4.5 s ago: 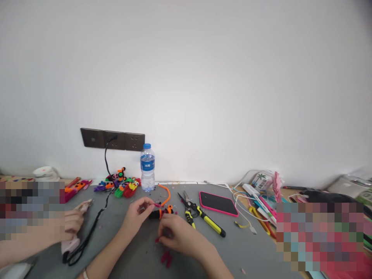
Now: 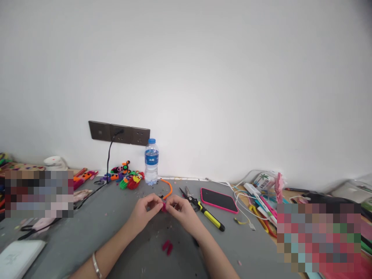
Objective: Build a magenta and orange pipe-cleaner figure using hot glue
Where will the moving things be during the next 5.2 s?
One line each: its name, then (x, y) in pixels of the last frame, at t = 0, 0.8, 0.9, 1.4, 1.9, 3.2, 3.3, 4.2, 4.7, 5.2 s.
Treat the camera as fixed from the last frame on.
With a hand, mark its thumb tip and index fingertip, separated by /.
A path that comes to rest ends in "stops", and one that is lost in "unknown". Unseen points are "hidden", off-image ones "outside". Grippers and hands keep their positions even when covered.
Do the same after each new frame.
short magenta pipe-cleaner piece: (163, 207) (164, 204) (164, 204) (163, 205) (162, 206) (164, 207) (163, 207) (164, 210) (168, 225) (166, 225)
short magenta pipe-cleaner piece: (164, 208) (165, 205) (165, 205) (164, 206) (163, 206) (164, 208) (164, 208) (165, 211) (168, 226) (167, 226)
left hand: (162, 204)/(161, 210) (162, 202)/(162, 208) (162, 201)/(161, 208) (162, 203)/(160, 209) (161, 201)/(160, 208) (161, 204)/(161, 208) (161, 205)/(161, 210) (162, 208)/(161, 212) (164, 220)/(165, 225) (164, 219)/(168, 222)
right hand: (164, 205)/(166, 211) (166, 202)/(167, 208) (167, 203)/(167, 208) (166, 205)/(166, 209) (165, 204)/(165, 209) (169, 206)/(167, 209) (170, 206)/(167, 210) (180, 197)/(176, 197) (180, 200)/(175, 200) (181, 199)/(175, 197)

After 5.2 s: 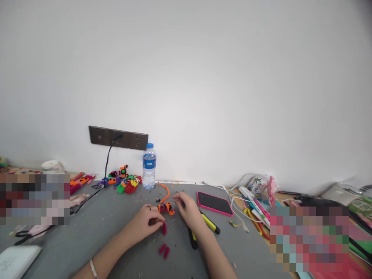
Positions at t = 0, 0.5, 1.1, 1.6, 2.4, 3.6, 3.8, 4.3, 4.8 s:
short magenta pipe-cleaner piece: (162, 249) (164, 247) (165, 244) (167, 241) (159, 205) stops
left hand: (161, 223)/(166, 225) (168, 252)/(159, 249) (164, 249)/(167, 250) (167, 241)/(171, 244) (159, 207)/(158, 203) (160, 206)/(160, 207) stops
right hand: (179, 202)/(173, 200) (178, 201)/(173, 200) (178, 201)/(173, 200) (176, 201)/(171, 201) (162, 209)/(159, 205) (165, 206)/(162, 208) (164, 207)/(163, 208) stops

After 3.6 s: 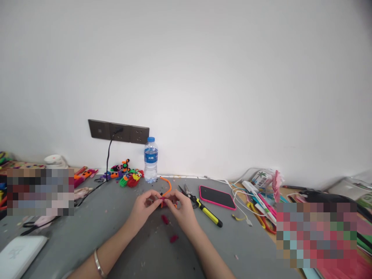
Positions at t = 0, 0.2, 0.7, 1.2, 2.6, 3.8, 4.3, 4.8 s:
pink hot glue gun: (58, 208) (58, 208) (58, 208) (58, 208) (58, 208) (148, 161) (176, 193) (171, 197)
short magenta pipe-cleaner piece: (162, 199) (162, 200) (162, 199) (162, 199) (160, 196) hidden (145, 182) (147, 184)
left hand: (161, 199)/(162, 200) (160, 198)/(161, 200) (161, 198)/(163, 201) (160, 199)/(162, 201) (158, 195)/(158, 199) (144, 183)/(148, 184) (144, 182)/(143, 183) (145, 184)/(146, 186)
right hand: (167, 199)/(164, 201) (166, 200)/(164, 201) (165, 201)/(164, 202) (164, 201)/(164, 204) (107, 218)/(98, 208) (139, 181)/(137, 175) (173, 199)/(163, 200) (167, 203)/(161, 207)

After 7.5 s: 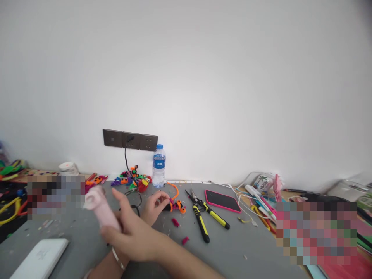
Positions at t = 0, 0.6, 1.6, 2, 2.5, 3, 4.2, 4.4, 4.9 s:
pink hot glue gun: (100, 206) (90, 215) (95, 216) (95, 216) hidden hidden hidden hidden hidden
short magenta pipe-cleaner piece: (185, 241) (185, 241) (180, 202) (177, 197) (177, 202) (176, 203) (174, 206) (175, 204) (176, 203)
right hand: (101, 236)/(112, 193) (95, 238)/(97, 214) (184, 202)/(182, 204) (179, 194)/(178, 199) (177, 198)/(177, 202) (175, 201)/(177, 203) (175, 200)/(175, 206) (175, 200)/(175, 206) (176, 197)/(176, 203)

